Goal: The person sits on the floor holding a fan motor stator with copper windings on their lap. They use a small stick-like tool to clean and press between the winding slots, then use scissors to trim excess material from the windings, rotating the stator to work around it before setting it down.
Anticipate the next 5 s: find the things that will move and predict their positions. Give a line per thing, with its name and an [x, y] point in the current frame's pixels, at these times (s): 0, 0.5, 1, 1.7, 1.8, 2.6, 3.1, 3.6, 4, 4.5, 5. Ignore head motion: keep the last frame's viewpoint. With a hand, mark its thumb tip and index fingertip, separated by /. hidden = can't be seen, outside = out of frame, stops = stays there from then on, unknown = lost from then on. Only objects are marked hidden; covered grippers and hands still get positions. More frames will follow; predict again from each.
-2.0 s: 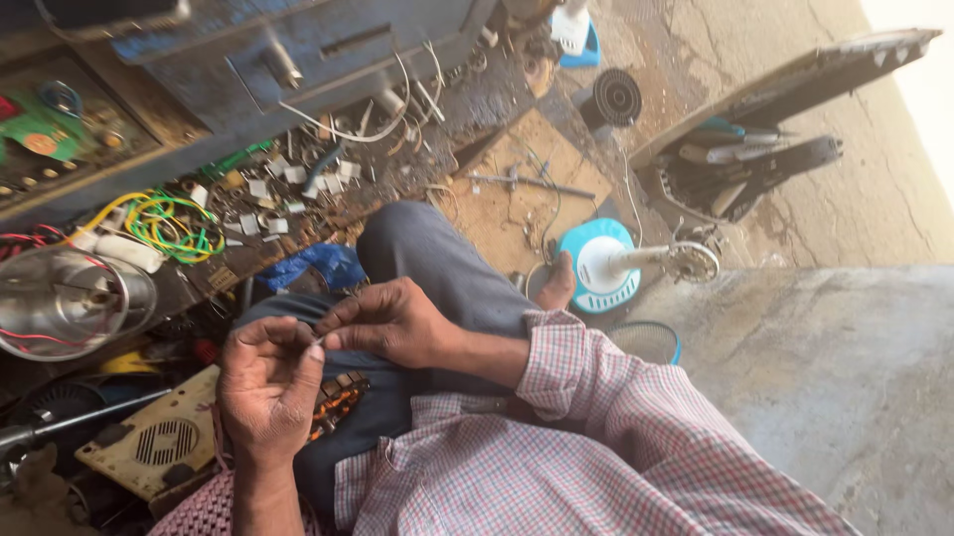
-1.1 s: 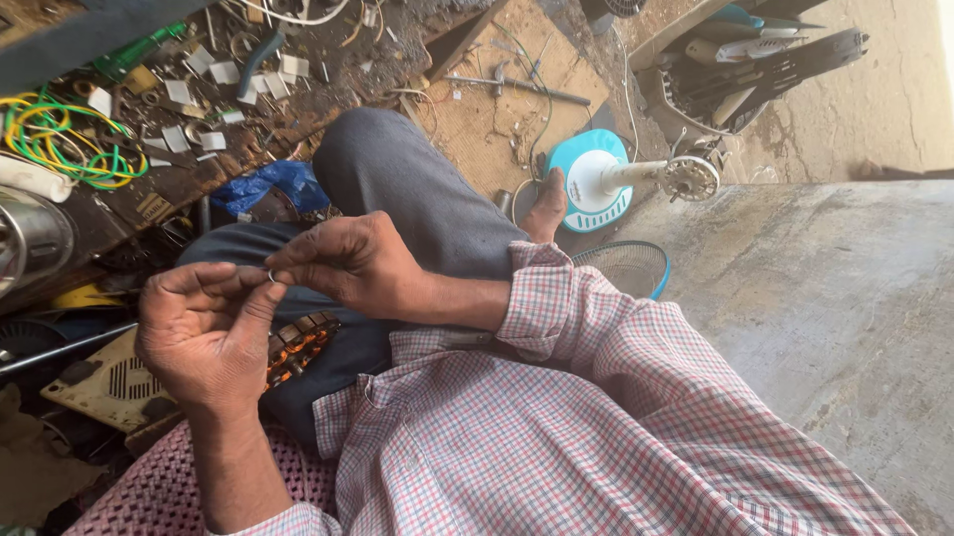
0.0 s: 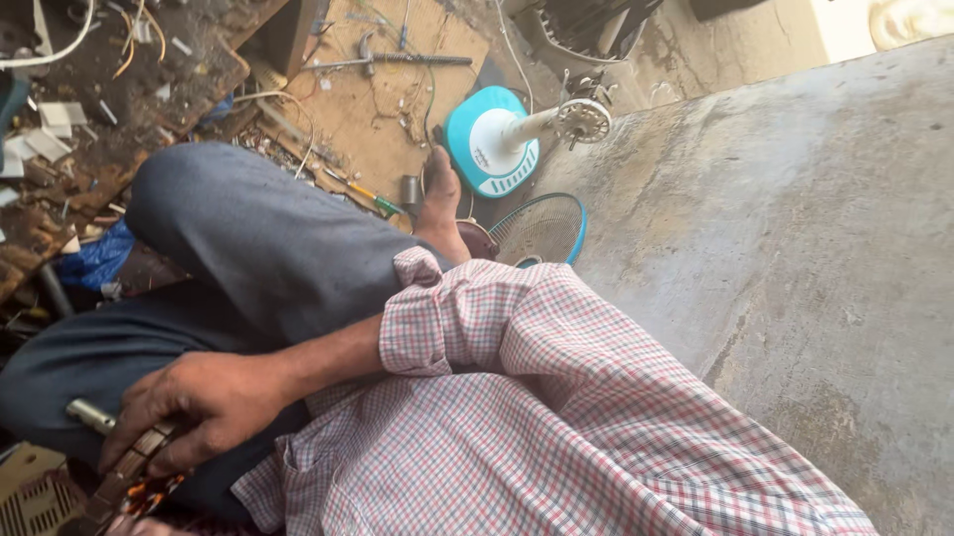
fan motor stator with copper windings and shaft: [134, 471] [133, 460] [100, 485] [47, 500] [46, 498] [46, 502] [60, 496] [34, 508] outside [110, 514] [135, 490]
left hand: [84, 452]/[80, 449] [115, 453]/[106, 454] unknown
right hand: [135, 492]/[67, 487] [112, 509]/[41, 503] [103, 501]/[41, 495] [109, 479]/[49, 469] [109, 478]/[49, 467] [108, 488]/[65, 471] [113, 487]/[66, 472] [97, 491]/[67, 469] [97, 534]/[37, 532] [155, 501]/[100, 517] [160, 509]/[120, 492]

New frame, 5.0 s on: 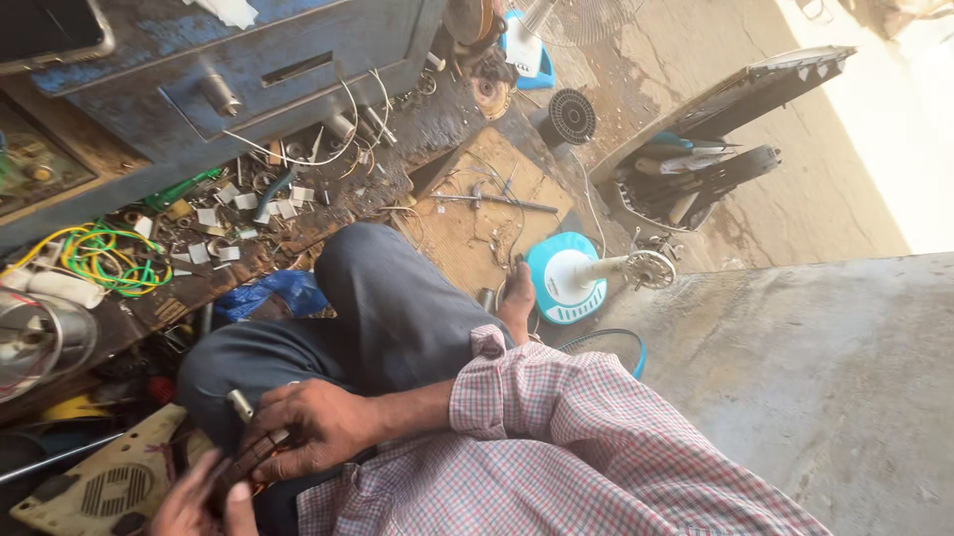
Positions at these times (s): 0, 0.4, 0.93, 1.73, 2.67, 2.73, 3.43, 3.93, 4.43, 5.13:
fan motor stator with copper windings and shaft: [250, 459] [245, 451] [239, 460] [263, 418] [271, 407] [270, 408] [272, 423] [290, 433] stops
orange-handled scissors: hidden hidden hidden hidden hidden hidden hidden [468, 421] [470, 422] [288, 393]
small white insulation piece: hidden hidden hidden hidden hidden hidden [231, 218] [266, 361] [267, 366] [267, 358]
left hand: [245, 475]/[229, 456] [241, 460]/[224, 440] [233, 486]/[218, 463] [268, 444]/[251, 429] unknown
right hand: [265, 477]/[245, 453] [260, 469]/[249, 448] [274, 474]/[239, 444] [279, 436]/[258, 416] [280, 430]/[257, 413] [279, 433]/[256, 414] [290, 430]/[280, 410] [491, 428]/[474, 411] [497, 427]/[468, 397] [346, 420]/[299, 366]

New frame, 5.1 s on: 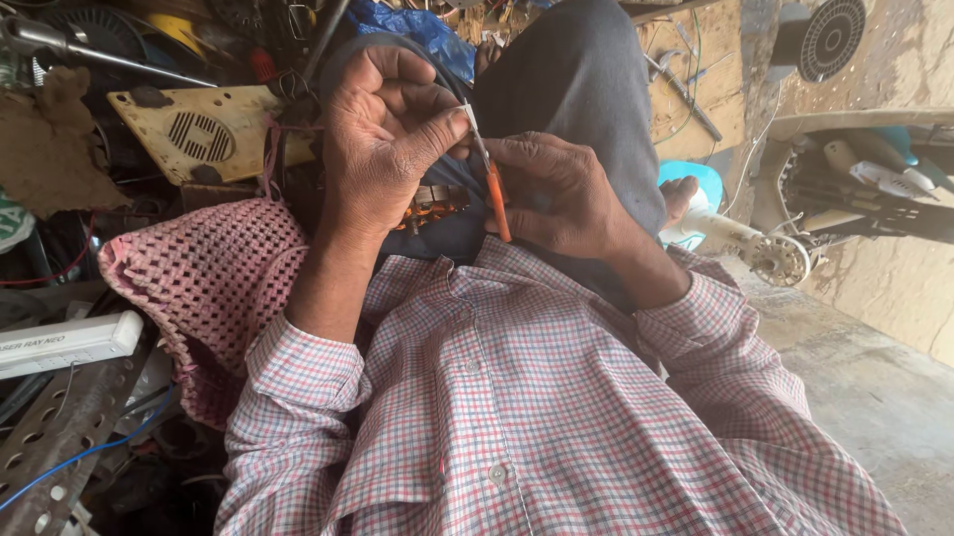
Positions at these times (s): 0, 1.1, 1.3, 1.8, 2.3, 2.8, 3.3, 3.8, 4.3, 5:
fan motor stator with copper windings and shaft: [429, 201] [429, 201] [429, 201] [429, 201] [429, 201] [429, 201] [429, 201] [414, 192] [404, 190] [397, 185]
orange-handled scissors: [490, 171] [503, 172] [508, 172] [591, 302] [603, 289] [603, 289] [603, 289] hidden hidden hidden
small white insulation piece: [465, 116] [476, 120] [480, 128] [474, 127] [490, 138] [494, 141] [491, 140] [442, 175] [396, 209] [398, 199]
left hand: [461, 115]/[427, 72] [471, 121]/[442, 84] [474, 126]/[447, 89] [467, 126]/[462, 113] [482, 137]/[469, 93] [486, 143]/[470, 107] [491, 142]/[461, 110] [392, 95]/[382, 78] [392, 212]/[389, 207] [395, 207]/[397, 203]
right hand: [490, 226]/[484, 144] [494, 227]/[487, 151] [500, 226]/[491, 152] [627, 316]/[612, 311] [505, 148]/[505, 131] [503, 152]/[508, 139] [499, 148]/[502, 135] [440, 210]/[425, 159] [429, 208]/[409, 165] [414, 208]/[410, 180]

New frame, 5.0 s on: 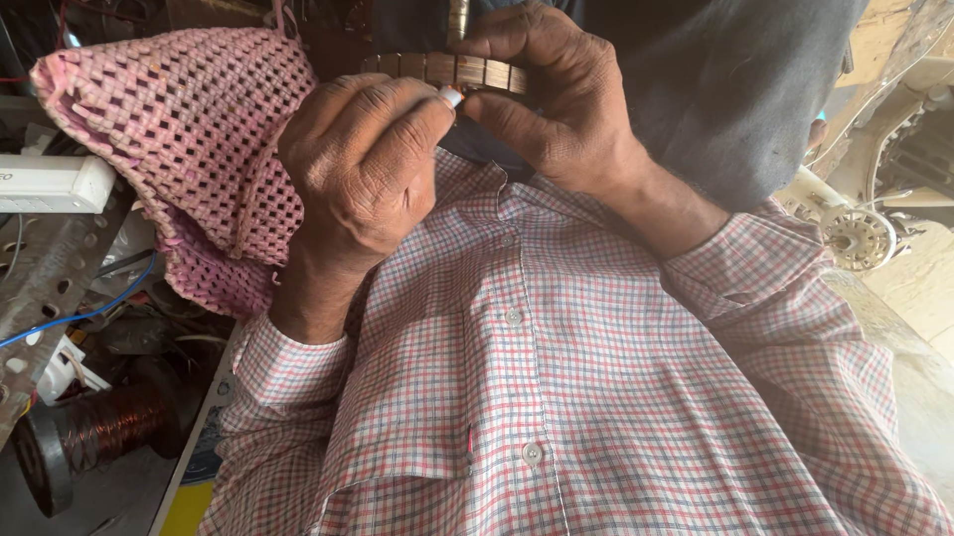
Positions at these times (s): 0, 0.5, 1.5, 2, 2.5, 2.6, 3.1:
fan motor stator with copper windings and shaft: [450, 71] [454, 81] [447, 75] [434, 148] [420, 81] [414, 83] [435, 89]
left hand: [442, 107]/[447, 103] [431, 104]/[444, 101] [454, 74]/[436, 43] [446, 155]/[435, 131] [424, 98]/[429, 66] [421, 104]/[385, 22] [433, 114]/[422, 75]
right hand: [467, 111]/[469, 68] [457, 108]/[464, 70] [463, 96]/[463, 51] [468, 161]/[477, 110] [469, 93]/[469, 27] [478, 98]/[463, 36] [478, 114]/[458, 58]

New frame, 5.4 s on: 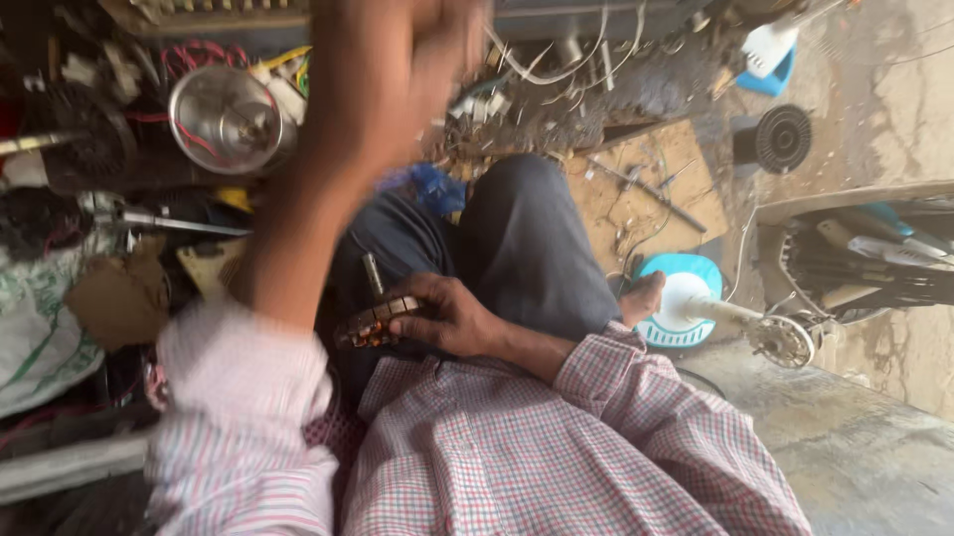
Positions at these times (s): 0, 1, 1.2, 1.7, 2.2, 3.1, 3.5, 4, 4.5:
fan motor stator with copper windings and shaft: [379, 319] [411, 325] [411, 325] [411, 325] [411, 325] [411, 325] hidden hidden hidden
orange-handled scissors: hidden [494, 313] [463, 312] [463, 312] [465, 315] [543, 386] stops
left hand: [479, 18]/outside [440, 270]/[418, 247] [439, 269]/[416, 249] [438, 271]/[412, 252] [440, 269]/[417, 252] [447, 282]/[446, 274] [449, 277]/[428, 252] [455, 279]/[434, 264] [456, 277]/[429, 264]
right hand: [393, 327]/[382, 302] [504, 362]/[495, 302] [469, 356]/[462, 297] [468, 356]/[460, 300] [466, 363]/[460, 298] [573, 357]/[552, 343] [468, 288]/[467, 274] stops

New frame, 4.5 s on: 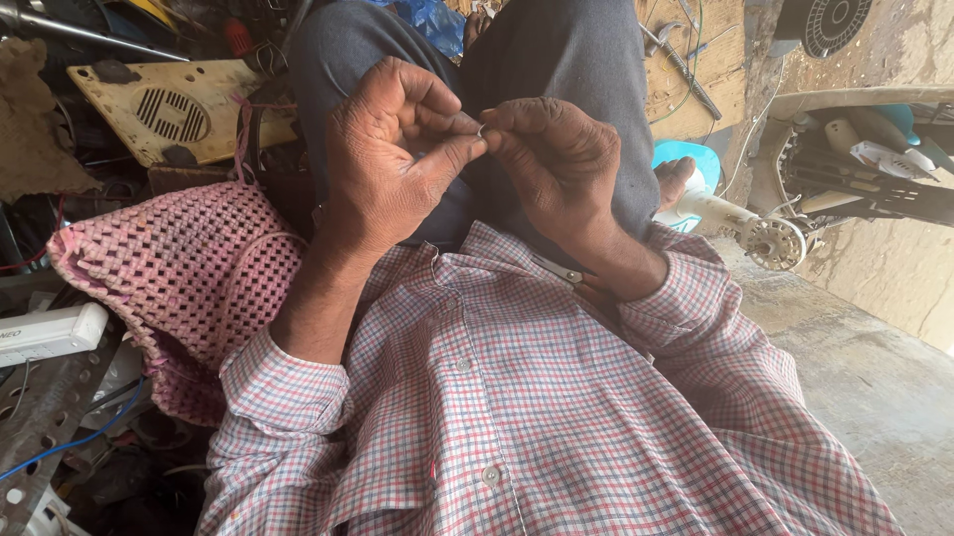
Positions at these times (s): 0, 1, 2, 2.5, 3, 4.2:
fan motor stator with copper windings and shaft: hidden [383, 192] [372, 185] [383, 184] [381, 183] [352, 152]
small white insulation piece: [483, 131] [367, 218] [376, 199] hidden hidden hidden
left hand: [478, 134]/[447, 109] [362, 224]/[356, 219] [376, 204]/[374, 203] [401, 212]/[392, 195] [388, 192]/[359, 176] [344, 184]/[347, 163]
right hand: [491, 140]/[497, 124] [416, 212]/[397, 177] [387, 212]/[381, 176] [403, 207]/[390, 175] [396, 199]/[389, 168] [385, 179]/[371, 139]

